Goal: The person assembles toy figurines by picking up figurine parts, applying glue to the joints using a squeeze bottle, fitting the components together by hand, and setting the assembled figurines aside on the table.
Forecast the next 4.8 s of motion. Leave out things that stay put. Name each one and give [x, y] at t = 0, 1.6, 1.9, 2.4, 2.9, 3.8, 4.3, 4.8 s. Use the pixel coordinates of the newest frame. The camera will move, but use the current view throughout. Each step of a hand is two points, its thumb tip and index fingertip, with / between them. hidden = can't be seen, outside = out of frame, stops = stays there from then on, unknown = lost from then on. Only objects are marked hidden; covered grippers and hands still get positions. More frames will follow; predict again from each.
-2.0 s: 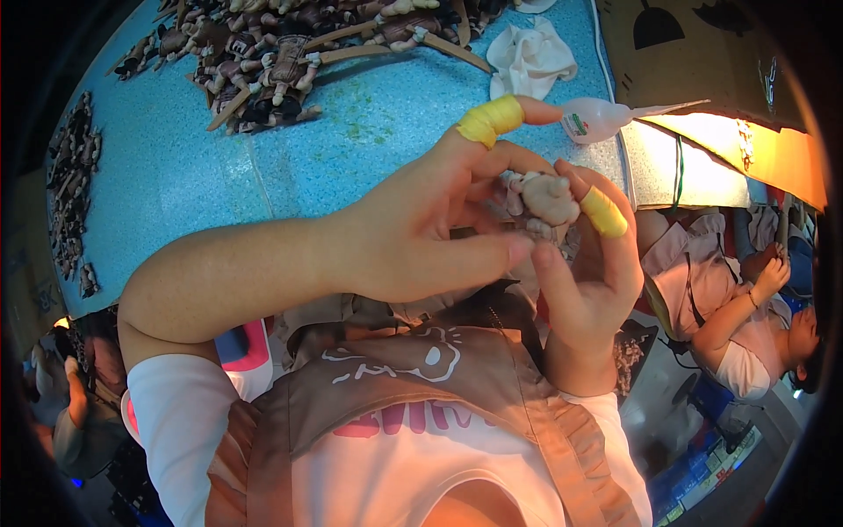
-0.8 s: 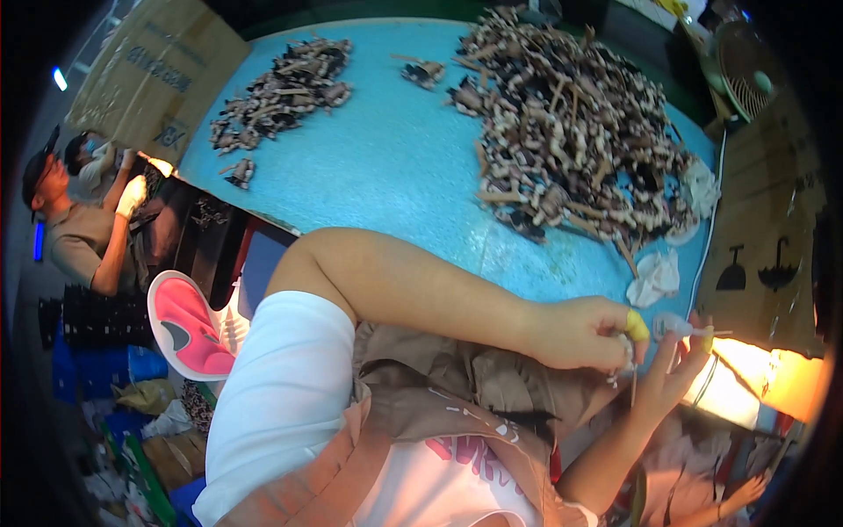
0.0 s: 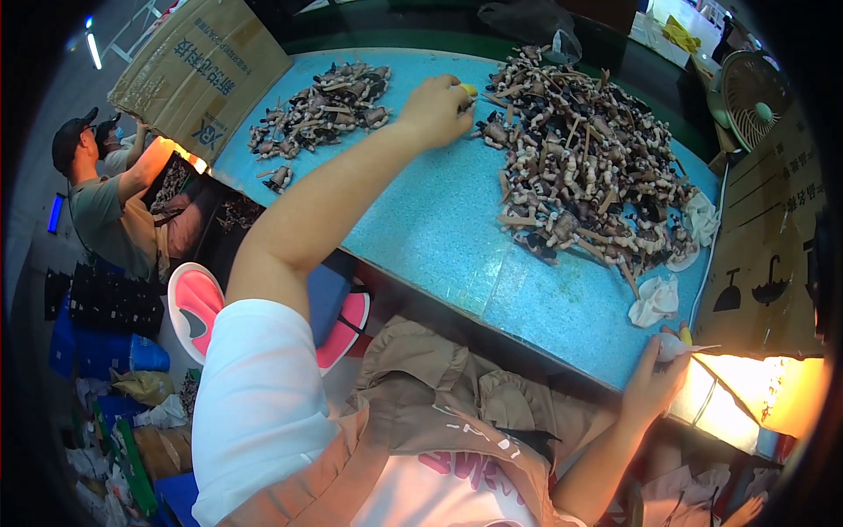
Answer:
glue squeeze bottle: [672, 347] [659, 446] [658, 440] [657, 435] [657, 434] [661, 445] [658, 438] [697, 418]
toy figurine with sword: [464, 101] [636, 353] stops
left hand: [461, 108]/[463, 85] [624, 364]/[647, 338] [623, 364]/[646, 342] [626, 369]/[645, 344] [626, 371]/[647, 344] [618, 363]/[643, 337] [625, 369]/[643, 340] [615, 359]/[639, 335]
right hand: [661, 341]/[684, 325] [661, 480]/[680, 463] [660, 471]/[677, 460] [659, 465]/[671, 459] [657, 465]/[670, 461] [659, 479]/[674, 469] [656, 469]/[669, 466] [695, 447]/[707, 418]

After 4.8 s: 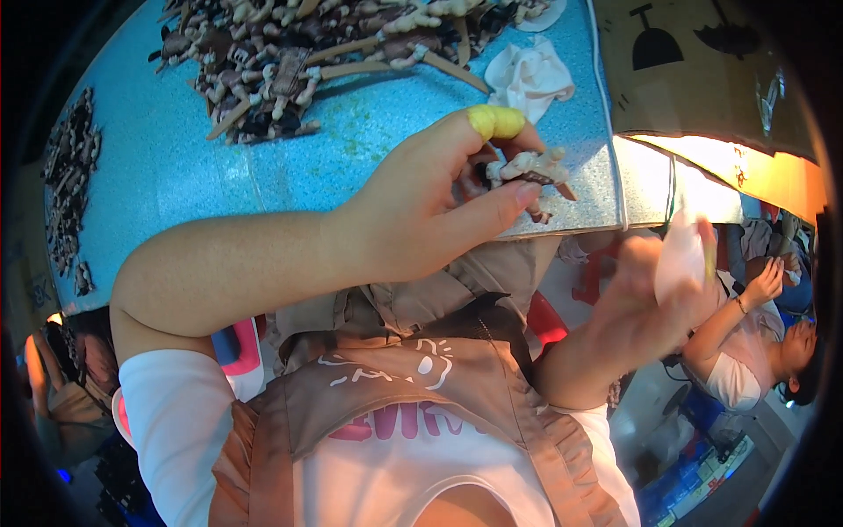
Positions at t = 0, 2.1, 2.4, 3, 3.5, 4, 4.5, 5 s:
glue squeeze bottle: [681, 257] [587, 135] stops
toy figurine with sword: [528, 171] [514, 224] [518, 225] [521, 238] [514, 232] [531, 215] [528, 232] [535, 240]
left hand: [499, 199]/[518, 145] [514, 251]/[537, 211] [508, 247]/[536, 209] [495, 260]/[539, 220] [491, 249]/[532, 210] [516, 234]/[528, 177] [515, 267]/[530, 196] [525, 290]/[535, 200]
right hand: [690, 287]/[687, 228] [541, 250]/[582, 242] [523, 255]/[560, 248] [534, 254]/[551, 232] [524, 247]/[543, 237] [551, 237]/[568, 202] [553, 251]/[560, 209] [511, 296]/[555, 210]

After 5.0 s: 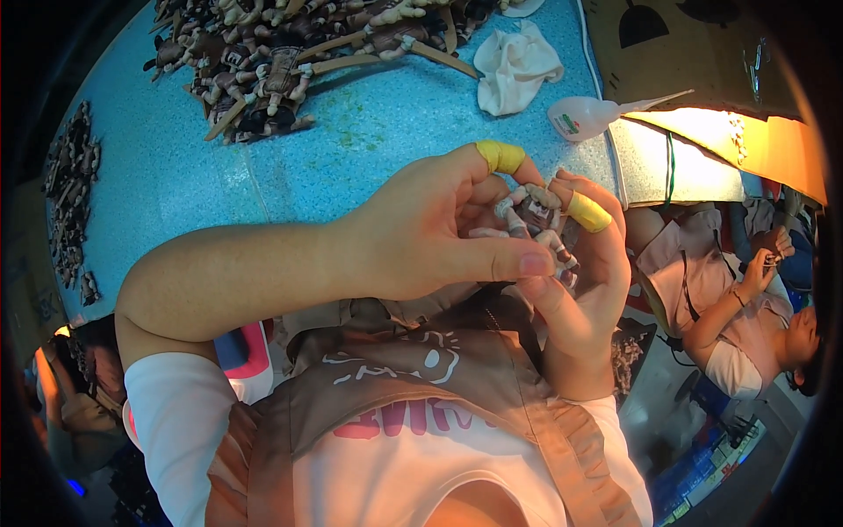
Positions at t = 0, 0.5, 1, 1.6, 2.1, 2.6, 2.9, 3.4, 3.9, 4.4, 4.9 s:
toy figurine with sword: [537, 221] [542, 225] [525, 228] [522, 251] [522, 279] [518, 276] [515, 277] [516, 276] [541, 229] [310, 31] hidden
left hand: [529, 272]/[536, 182] [515, 288]/[541, 174] [516, 254]/[550, 150] [502, 272]/[574, 196] [497, 289]/[582, 251] [487, 282]/[566, 253] [488, 282]/[562, 253] [487, 279]/[565, 249] [521, 210]/[553, 198] [310, 61]/[315, 3] [192, 62]/[174, 23]
right hand: [516, 280]/[557, 190] [517, 298]/[592, 175] [515, 251]/[543, 199] [532, 273]/[556, 226] [530, 280]/[560, 242] [518, 277]/[548, 242] [517, 277]/[548, 243] [518, 278]/[547, 242] [646, 232]/[650, 160] [562, 113]/[598, 83] [569, 107]/[592, 94]

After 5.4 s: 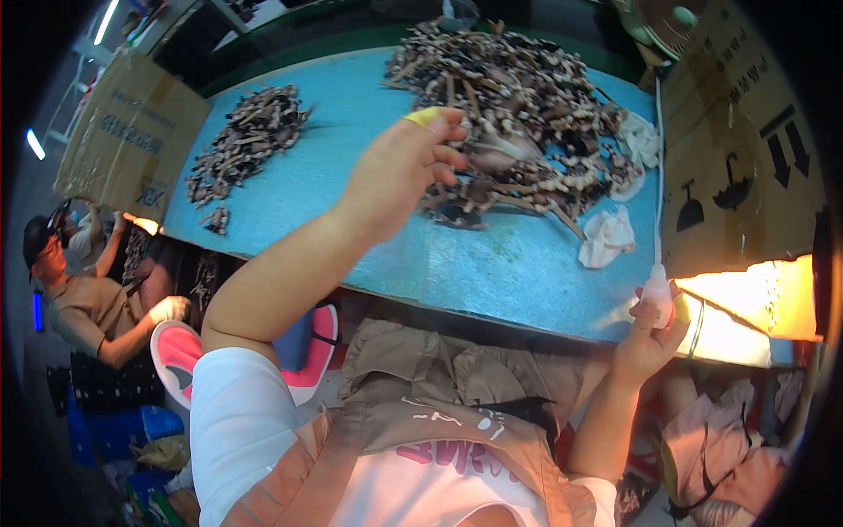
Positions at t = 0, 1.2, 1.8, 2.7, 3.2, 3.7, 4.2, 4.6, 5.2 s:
glue squeeze bottle: [656, 298] [654, 323] [673, 254] [620, 405] [624, 399] [622, 398] [628, 404] [634, 402] [631, 394]
toy figurine with sword: [487, 153] [591, 317] [569, 270] [579, 307] stops
white cloth rag: [606, 236] [608, 261] [636, 223] stops
left hand: [438, 122]/[459, 115] [574, 346]/[612, 303] [575, 285]/[603, 246] [582, 324]/[601, 304] [584, 327]/[601, 307] [583, 327]/[601, 307] [582, 326]/[599, 306] [580, 324]/[599, 304] [574, 319]/[594, 300]
right hand: [651, 300]/[672, 286] [674, 339]/[669, 294] [689, 271]/[669, 241] [621, 430]/[666, 420] [631, 430]/[662, 417] [629, 424]/[661, 413] [635, 422]/[665, 416] [644, 431]/[669, 421] [640, 419]/[659, 415]

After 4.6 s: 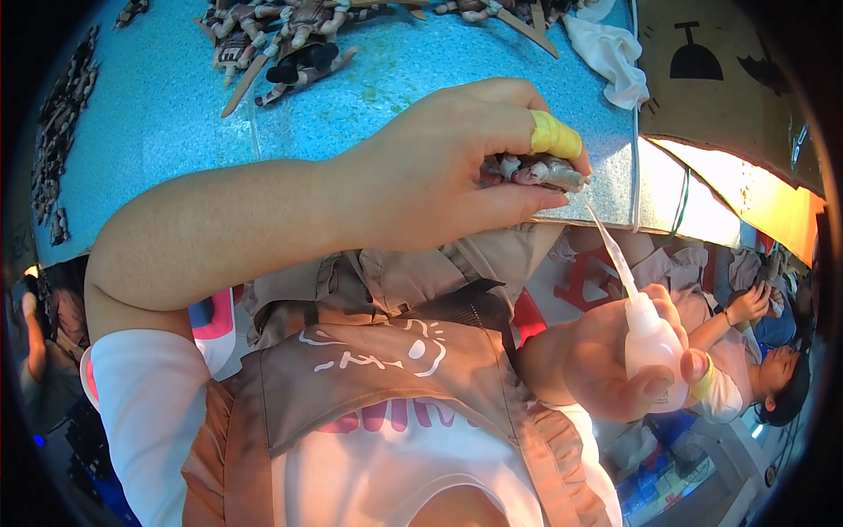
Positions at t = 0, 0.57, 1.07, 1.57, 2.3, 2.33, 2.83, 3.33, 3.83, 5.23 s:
glue squeeze bottle: [653, 353] [654, 351] [645, 350] [700, 271] [605, 138] [606, 135] [617, 134] stops
toy figurine with sword: [537, 173] [536, 167] [535, 167] [532, 151] [502, 149] [503, 147] [504, 151] [518, 167] [535, 175] [539, 196]
small beige figurine part: hidden hidden hidden hidden hidden hidden hidden [687, 166] [583, 184] hidden
left hand: [546, 206]/[576, 174] [531, 196]/[563, 165] [531, 198]/[561, 163] [527, 185]/[548, 132] [499, 175]/[512, 129] [499, 174]/[511, 128] [502, 172]/[518, 134] [519, 182]/[541, 139] [523, 197]/[545, 162] [520, 201]/[565, 174]
right hand: [659, 384]/[689, 367] [659, 375]/[681, 364] [651, 383]/[659, 356] [711, 307]/[709, 237] [575, 151]/[610, 150] [576, 149]/[612, 149] [683, 112]/[684, 110] [696, 181]/[698, 159] [575, 212]/[606, 176] [550, 218]/[578, 196]

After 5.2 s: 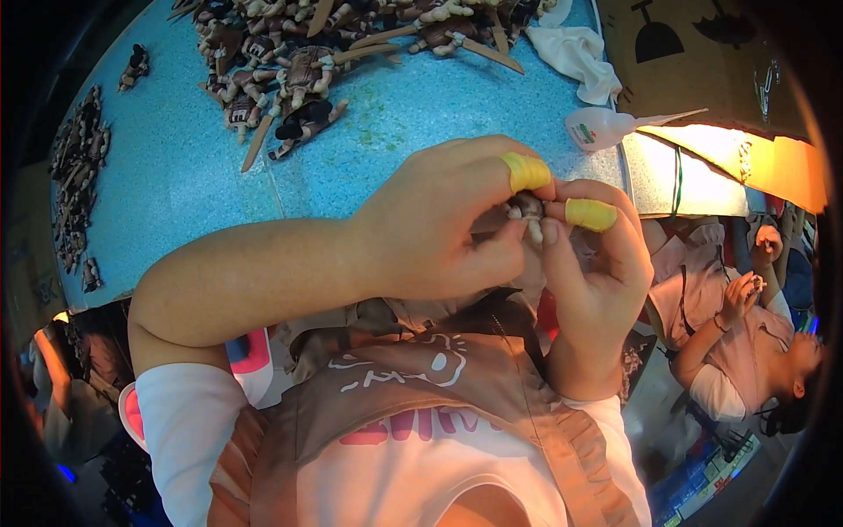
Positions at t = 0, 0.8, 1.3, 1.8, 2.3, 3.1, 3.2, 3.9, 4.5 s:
toy figurine with sword: [527, 213] [553, 225] [533, 232] [510, 231] [511, 245] [528, 240] [529, 239] [528, 261] [192, 84]
small beige figurine part: hidden [560, 201] hidden hidden hidden [522, 242] [523, 242] hidden hidden
left hand: [509, 221]/[547, 191] [532, 270]/[551, 186] [507, 264]/[519, 167] [480, 267]/[497, 171] [476, 278]/[502, 180] [521, 272]/[569, 195] [521, 271]/[569, 196] [508, 265]/[574, 228] [196, 104]/[192, 64]
right hand: [541, 231]/[563, 208] [525, 277]/[573, 191] [504, 274]/[565, 201] [491, 276]/[548, 210] [488, 282]/[547, 216] [521, 255]/[556, 227] [520, 256]/[555, 228] [532, 263]/[554, 228] [565, 178]/[583, 143]

